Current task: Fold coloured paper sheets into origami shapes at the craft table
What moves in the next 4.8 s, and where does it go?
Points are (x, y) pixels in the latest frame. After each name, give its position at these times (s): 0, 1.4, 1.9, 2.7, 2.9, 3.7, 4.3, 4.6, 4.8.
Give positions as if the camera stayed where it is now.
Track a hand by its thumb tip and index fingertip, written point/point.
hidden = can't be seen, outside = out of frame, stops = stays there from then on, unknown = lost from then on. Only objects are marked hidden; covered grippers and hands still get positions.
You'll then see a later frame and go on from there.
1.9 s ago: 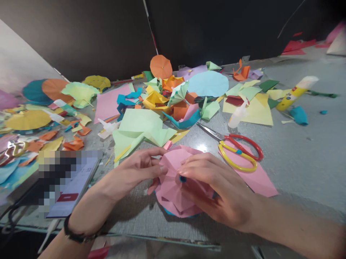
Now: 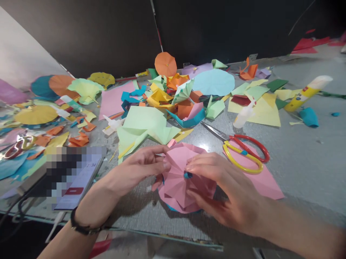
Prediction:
left hand: (176, 165)/(181, 157) (174, 168)/(174, 167) (175, 167)/(176, 167) (174, 168)/(177, 168) (176, 167)/(182, 166) (177, 168)/(185, 164) (177, 171)/(186, 162) (178, 171)/(187, 158) (178, 170)/(186, 158)
right hand: (194, 193)/(187, 178) (201, 185)/(184, 182) (211, 184)/(196, 176) (201, 191)/(198, 174) (199, 195)/(194, 179) (201, 194)/(193, 182) (202, 191)/(192, 179) stops

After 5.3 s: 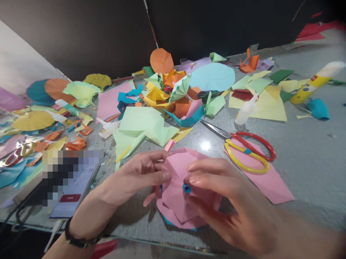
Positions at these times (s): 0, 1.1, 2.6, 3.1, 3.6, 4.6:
pink and blue origami umbrella: (187, 188) (189, 188) (135, 208) (148, 206) (133, 225) outside
left hand: (175, 175)/(178, 168) (174, 176)/(178, 172) (165, 177)/(173, 162) (165, 173)/(169, 168) (166, 167)/(171, 162) (182, 238)/(163, 163)

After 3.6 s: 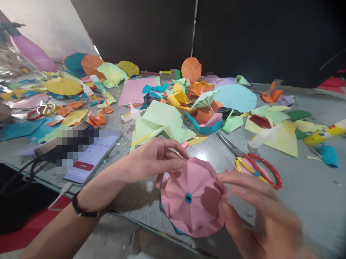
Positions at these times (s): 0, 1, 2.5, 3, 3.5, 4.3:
pink and blue origami umbrella: (192, 196) (196, 188) (197, 149) (226, 116) (244, 115) (242, 115)
left hand: (192, 164)/(191, 162) (183, 233)/(186, 160) (176, 162)/(185, 158) (222, 115)/(230, 113) (250, 127)/(252, 117) (206, 168)/(200, 174)
right hand: (230, 204)/(232, 191) (240, 174)/(225, 163) (256, 158)/(244, 148) (306, 134)/(301, 136) outside (271, 147)/(272, 145)

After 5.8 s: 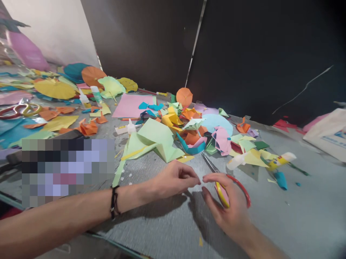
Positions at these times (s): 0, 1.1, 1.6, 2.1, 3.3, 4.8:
pleated light green paper: (172, 153) (172, 153) (174, 149) (176, 146) (195, 185) (196, 167)
left hand: (199, 183)/(199, 188) (204, 193)/(201, 193) unknown
right hand: (207, 188)/(207, 180) (207, 194)/(204, 187) (212, 191)/(210, 193) (211, 190)/(209, 185) (213, 187)/(209, 185) (216, 183)/(208, 179)

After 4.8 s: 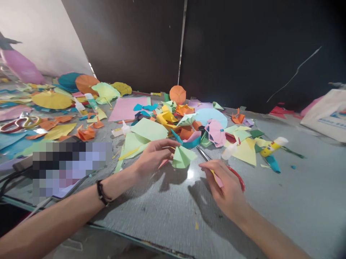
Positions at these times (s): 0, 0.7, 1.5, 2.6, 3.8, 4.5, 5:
pleated light green paper: (183, 158) (186, 172) stops
small pink paper strip: (164, 163) (169, 157) (171, 152) (192, 171) (184, 158) (177, 148) (174, 146)
red and yellow handled scissors: (215, 168) (215, 168) (215, 168) (215, 168) (217, 172) (249, 145) (218, 170)
left hand: (178, 153)/(182, 147) (173, 157)/(178, 155) (174, 150)/(173, 149) (196, 175)/(190, 178) (186, 158)/(184, 162) (181, 147)/(177, 150) (179, 149)/(176, 153)
right hand: (208, 172)/(200, 169) (204, 172)/(202, 172) (206, 172)/(203, 170) (203, 176)/(198, 176) (225, 179)/(227, 177) (251, 151)/(226, 152) (217, 174)/(205, 170)

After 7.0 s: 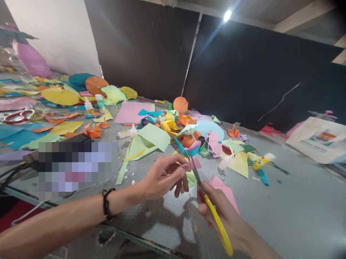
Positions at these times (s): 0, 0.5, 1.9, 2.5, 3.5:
right hand: (193, 203)/(194, 201) (193, 202)/(197, 204) (196, 206)/(195, 201) (200, 208)/(195, 194) (197, 205)/(195, 207)

